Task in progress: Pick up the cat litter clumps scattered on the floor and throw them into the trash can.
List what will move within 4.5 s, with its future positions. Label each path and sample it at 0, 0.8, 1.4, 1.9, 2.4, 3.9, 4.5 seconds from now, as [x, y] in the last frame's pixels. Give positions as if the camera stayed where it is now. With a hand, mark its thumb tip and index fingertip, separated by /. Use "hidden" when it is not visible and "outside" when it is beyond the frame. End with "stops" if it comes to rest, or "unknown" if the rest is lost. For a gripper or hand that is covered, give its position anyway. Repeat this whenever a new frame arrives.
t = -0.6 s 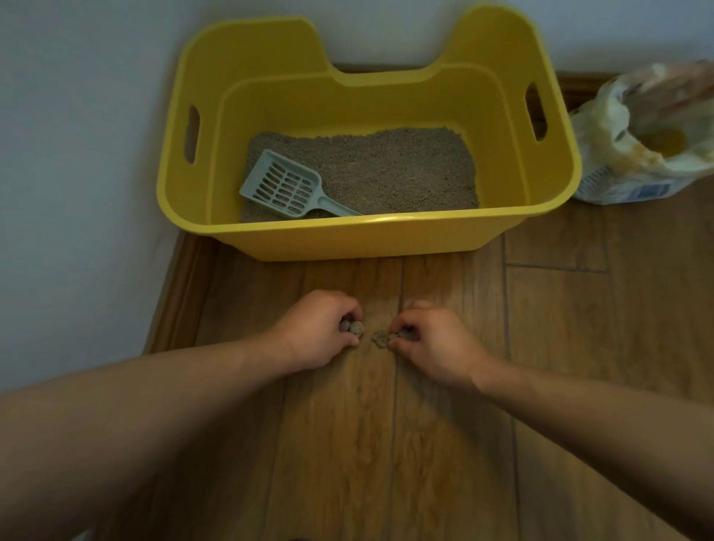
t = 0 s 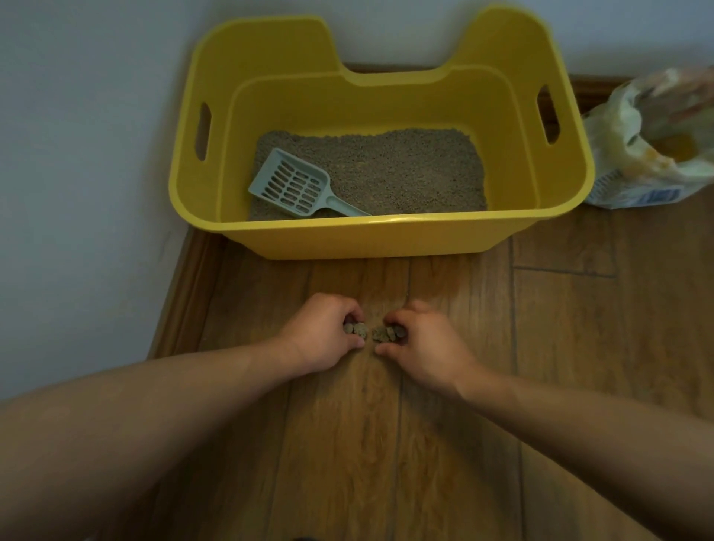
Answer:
bunch of gray cat litter clumps: [356, 329] [363, 326] [423, 312] [681, 194] hidden hidden hidden
bunch of gray cat litter clumps: [388, 334] [402, 338] [480, 326] outside hidden hidden hidden
left hand: [368, 338]/[367, 316] [376, 336]/[375, 314] [441, 327]/[442, 299] outside unknown
right hand: [374, 342]/[383, 312] [386, 347]/[391, 325] [459, 335]/[464, 310] outside unknown

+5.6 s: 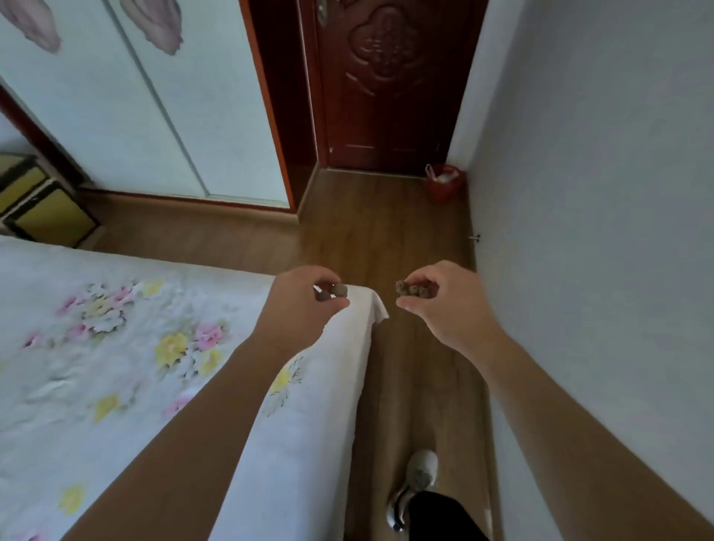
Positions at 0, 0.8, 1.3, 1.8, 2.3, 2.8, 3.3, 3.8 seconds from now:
bunch of gray cat litter clumps: [331, 291] [402, 133] [428, 85] [443, 54] [443, 43] [459, 57] [455, 112] [443, 163]
bunch of gray cat litter clumps: [413, 290] [455, 134] [469, 91] [476, 58] [472, 49] [479, 64] [467, 120] [450, 169]
left hand: [348, 298]/[342, 285] [411, 134]/[407, 126] [436, 86]/[433, 80] [449, 56]/[446, 52] [447, 47]/[446, 43] [461, 60]/[462, 57] [456, 114]/[458, 112] [443, 165]/[445, 163]
right hand: [394, 296]/[402, 283] [445, 136]/[448, 132] [460, 93]/[464, 90] [469, 59]/[472, 56] [465, 49]/[470, 49] [474, 63]/[476, 64] [463, 120]/[464, 119] [448, 169]/[448, 169]

